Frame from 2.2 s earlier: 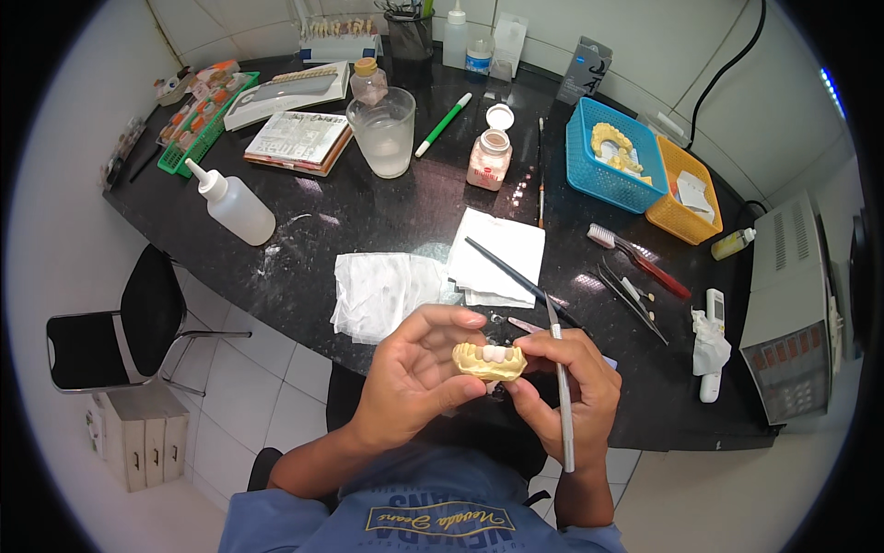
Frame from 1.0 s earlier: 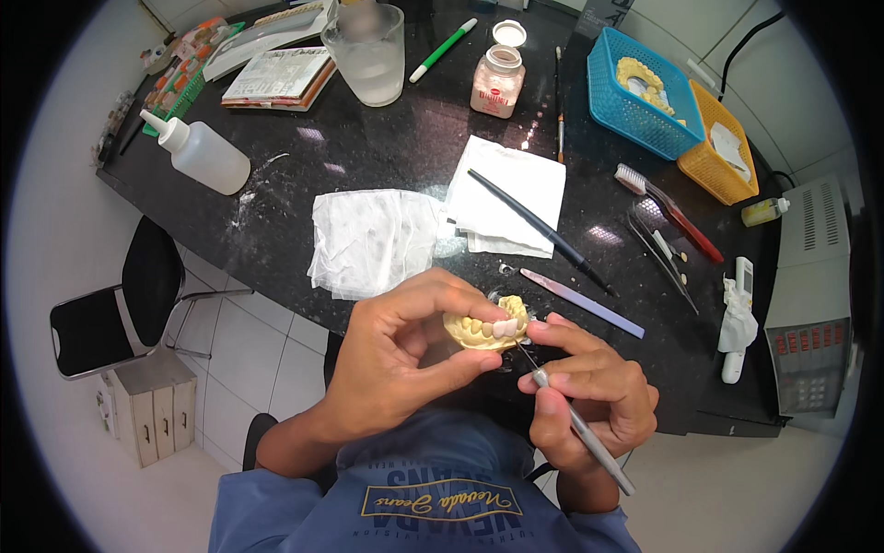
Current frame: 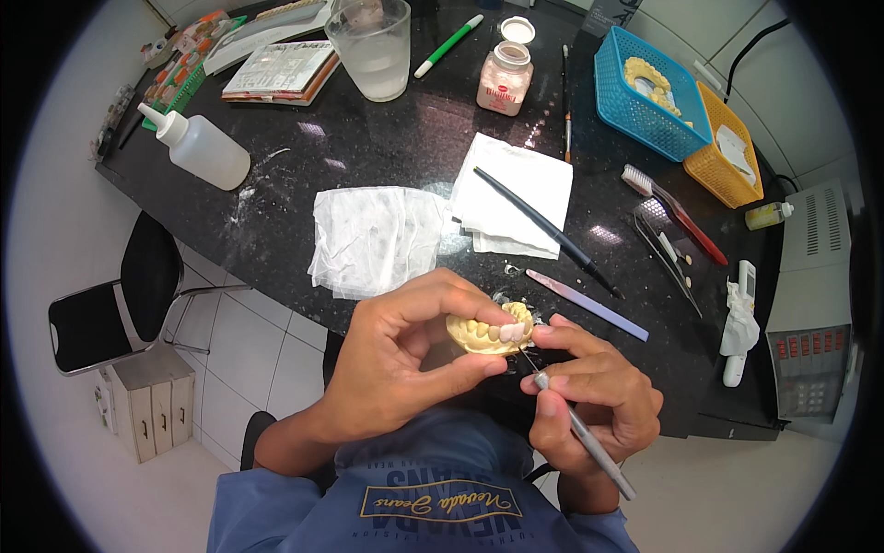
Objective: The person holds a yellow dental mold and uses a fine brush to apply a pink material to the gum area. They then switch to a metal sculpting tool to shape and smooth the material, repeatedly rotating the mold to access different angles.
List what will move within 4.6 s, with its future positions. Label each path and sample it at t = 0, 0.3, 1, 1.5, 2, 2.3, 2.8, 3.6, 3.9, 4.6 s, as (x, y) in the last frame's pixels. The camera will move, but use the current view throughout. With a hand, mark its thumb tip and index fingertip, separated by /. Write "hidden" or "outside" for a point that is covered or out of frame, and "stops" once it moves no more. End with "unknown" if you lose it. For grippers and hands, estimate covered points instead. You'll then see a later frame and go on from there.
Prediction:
yellow dental mold with pale front teeth: (492, 332) (493, 318) (499, 306) (498, 307) (478, 306) (480, 311) (485, 308) (498, 321) (501, 300) (478, 298)
silver metal sculpting knife: (576, 424) (582, 433) (545, 433) (545, 432) (585, 414) (586, 412) (617, 404) (570, 369) (559, 364) (589, 402)
left hand: (501, 370)/(505, 321) (488, 356)/(502, 300) (500, 361)/(477, 311) (500, 363)/(477, 314) (472, 340)/(462, 291) (464, 338)/(458, 289) (471, 343)/(470, 288) (478, 346)/(477, 252) (485, 325)/(476, 243) (444, 285)/(491, 252)
right hand: (534, 382)/(552, 377) (542, 393)/(570, 376) (502, 382)/(537, 382) (503, 380)/(537, 378) (558, 374)/(563, 360) (569, 369)/(542, 344) (628, 385)/(568, 345) (483, 366)/(527, 327) (480, 345)/(528, 322) (583, 377)/(583, 355)

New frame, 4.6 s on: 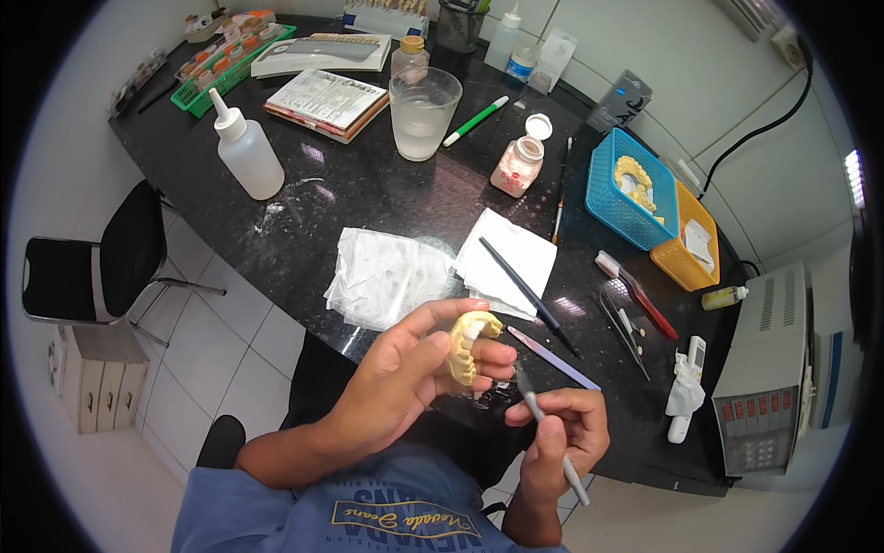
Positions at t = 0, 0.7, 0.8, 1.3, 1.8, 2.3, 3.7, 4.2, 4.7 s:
yellow dental mold with pale front teeth: (470, 341) (474, 363) (474, 364) (479, 378) (479, 375) (478, 374) (472, 371) stops
silver metal sculpting knife: (550, 433) (547, 419) (547, 420) (546, 445) (532, 453) stops
left hand: (447, 327)/(483, 308) (493, 374)/(510, 348) (488, 371)/(508, 348) (486, 389)/(500, 345) (471, 379)/(496, 335) (475, 378)/(496, 335) (469, 383)/(498, 344) stops
right hand: (547, 412)/(547, 397) (518, 393)/(538, 375) (517, 394)/(539, 374) (521, 412)/(545, 398) (507, 423)/(525, 415) (504, 423)/(522, 420) (494, 418)/(515, 416) stops

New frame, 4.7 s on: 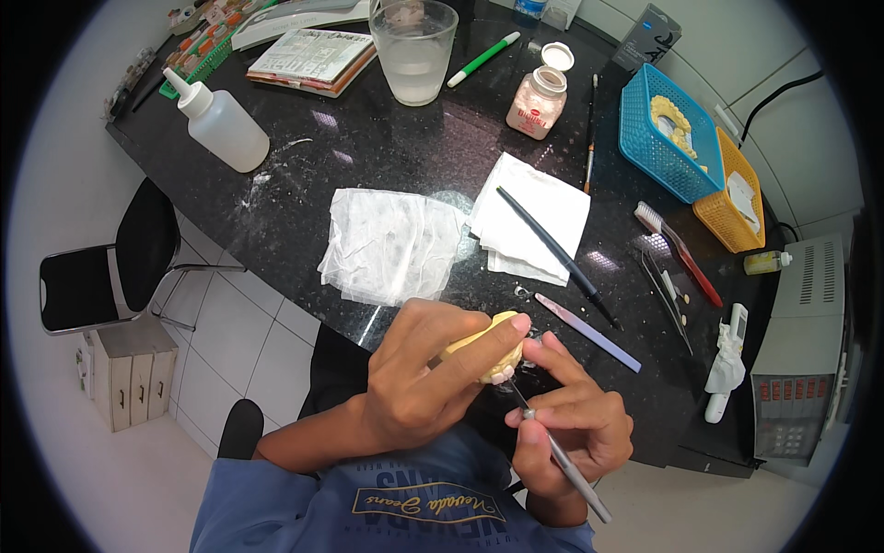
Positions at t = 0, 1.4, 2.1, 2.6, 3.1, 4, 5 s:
yellow dental mold with pale front teeth: (493, 350) (490, 349) (491, 349) (482, 329) (489, 314) (501, 357) (501, 355)
silver metal sculpting knife: (557, 451) (553, 451) (554, 448) (569, 438) (544, 458) (556, 458) (554, 457)
left hand: (488, 360)/(523, 320) (485, 357)/(520, 317) (485, 359)/(519, 316) (494, 351)/(505, 291) (487, 327)/(505, 284) (500, 367)/(526, 317) (499, 362)/(527, 313)
right hand: (513, 409)/(536, 408) (510, 407)/(534, 407) (512, 408)/(534, 408) (535, 389)/(566, 382) (519, 407)/(542, 406) (514, 414)/(540, 414) (511, 417)/(537, 415)

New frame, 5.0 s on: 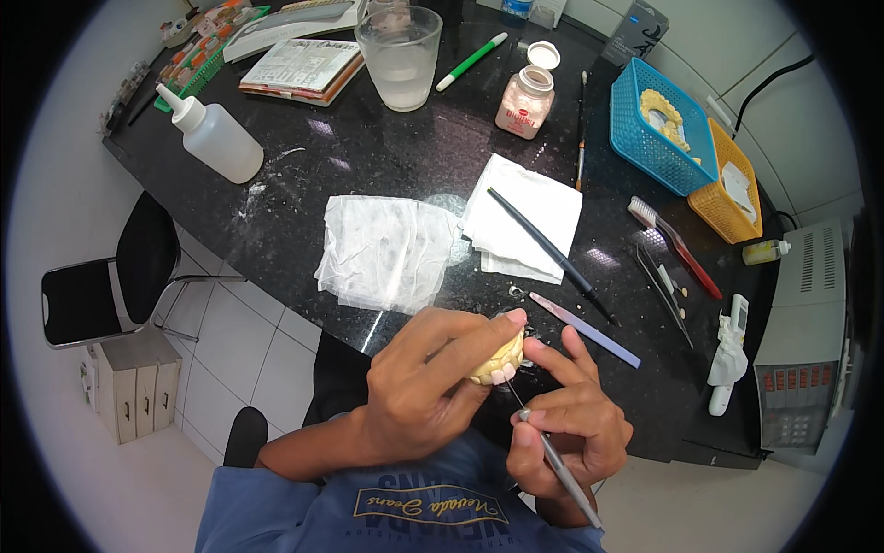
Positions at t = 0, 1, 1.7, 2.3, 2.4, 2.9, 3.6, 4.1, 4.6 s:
yellow dental mold with pale front teeth: (497, 355) (496, 357) (495, 357) (484, 320) (482, 317) (489, 350) stops
silver metal sculpting knife: (552, 455) (553, 455) (552, 453) (539, 431) (536, 431) (575, 451) (554, 449) stops
left hand: (496, 362)/(520, 312) (493, 366)/(517, 312) (494, 366)/(519, 316) (483, 331)/(502, 284) (477, 323)/(500, 285) (489, 356)/(509, 307) stops
right hand: (509, 417)/(535, 413) (510, 413)/(534, 411) (510, 414)/(534, 410) (502, 396)/(534, 390) (503, 395)/(531, 389) (535, 417)/(564, 408) (509, 409)/(536, 406) stops

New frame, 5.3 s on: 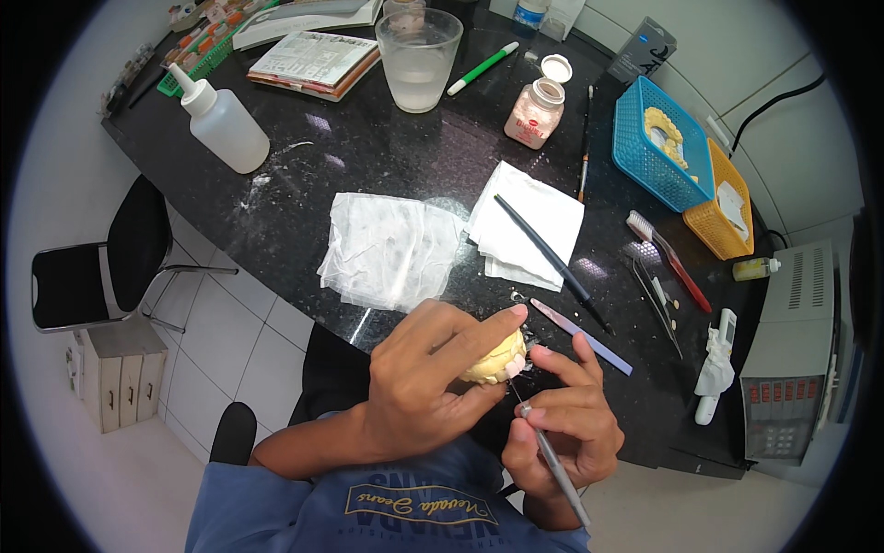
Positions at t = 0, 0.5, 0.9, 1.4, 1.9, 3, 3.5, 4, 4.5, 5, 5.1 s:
silver metal sculpting knife: (550, 456) (548, 453) (547, 454) (547, 454) (548, 452) (549, 454) (572, 452) (562, 456) (558, 455) (553, 448) (551, 450)
left hand: (497, 368)/(521, 307) (496, 364)/(519, 308) (494, 361)/(517, 308) (494, 365)/(519, 311) (492, 366)/(518, 316) (495, 364)/(518, 310) (495, 364)/(518, 312) (500, 377)/(520, 327) (496, 374)/(520, 327) (499, 377)/(512, 325) (500, 376)/(513, 327)
right hand: (509, 411)/(532, 411) (508, 409)/(530, 408) (507, 410)/(529, 411) (505, 412)/(531, 411) (505, 413)/(531, 412) (508, 410)/(531, 413) (536, 424)/(565, 417) (521, 420)/(547, 413) (515, 420)/(539, 416) (509, 427)/(548, 418) (509, 427)/(548, 418)

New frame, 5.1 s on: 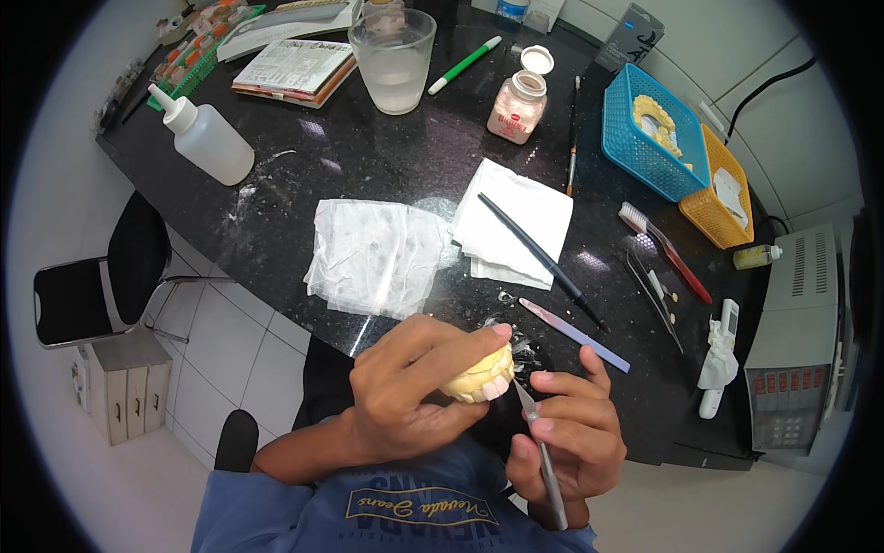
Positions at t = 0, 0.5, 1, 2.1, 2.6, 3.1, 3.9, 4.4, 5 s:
yellow dental mold with pale front teeth: (479, 373) (482, 373) (483, 367) (487, 363) (486, 363) (486, 364) (475, 330) (478, 353) (476, 343)
silver metal sculpting knife: (543, 453) (541, 456) (578, 438) (548, 461) (549, 461) (547, 458) (531, 435) (582, 456) (563, 406)
left hand: (491, 378)/(500, 328) (489, 380)/(508, 326) (486, 378)/(506, 323) (490, 372)/(512, 328) (488, 371)/(510, 327) (490, 371)/(512, 327) (468, 338)/(492, 293) (474, 362)/(500, 310) (488, 361)/(501, 310)
right hand: (499, 430)/(537, 422) (501, 434)/(532, 424) (540, 419)/(577, 405) (511, 432)/(542, 426) (513, 433)/(542, 425) (508, 426)/(539, 419) (502, 403)/(527, 394) (562, 427)/(577, 403) (518, 384)/(534, 352)

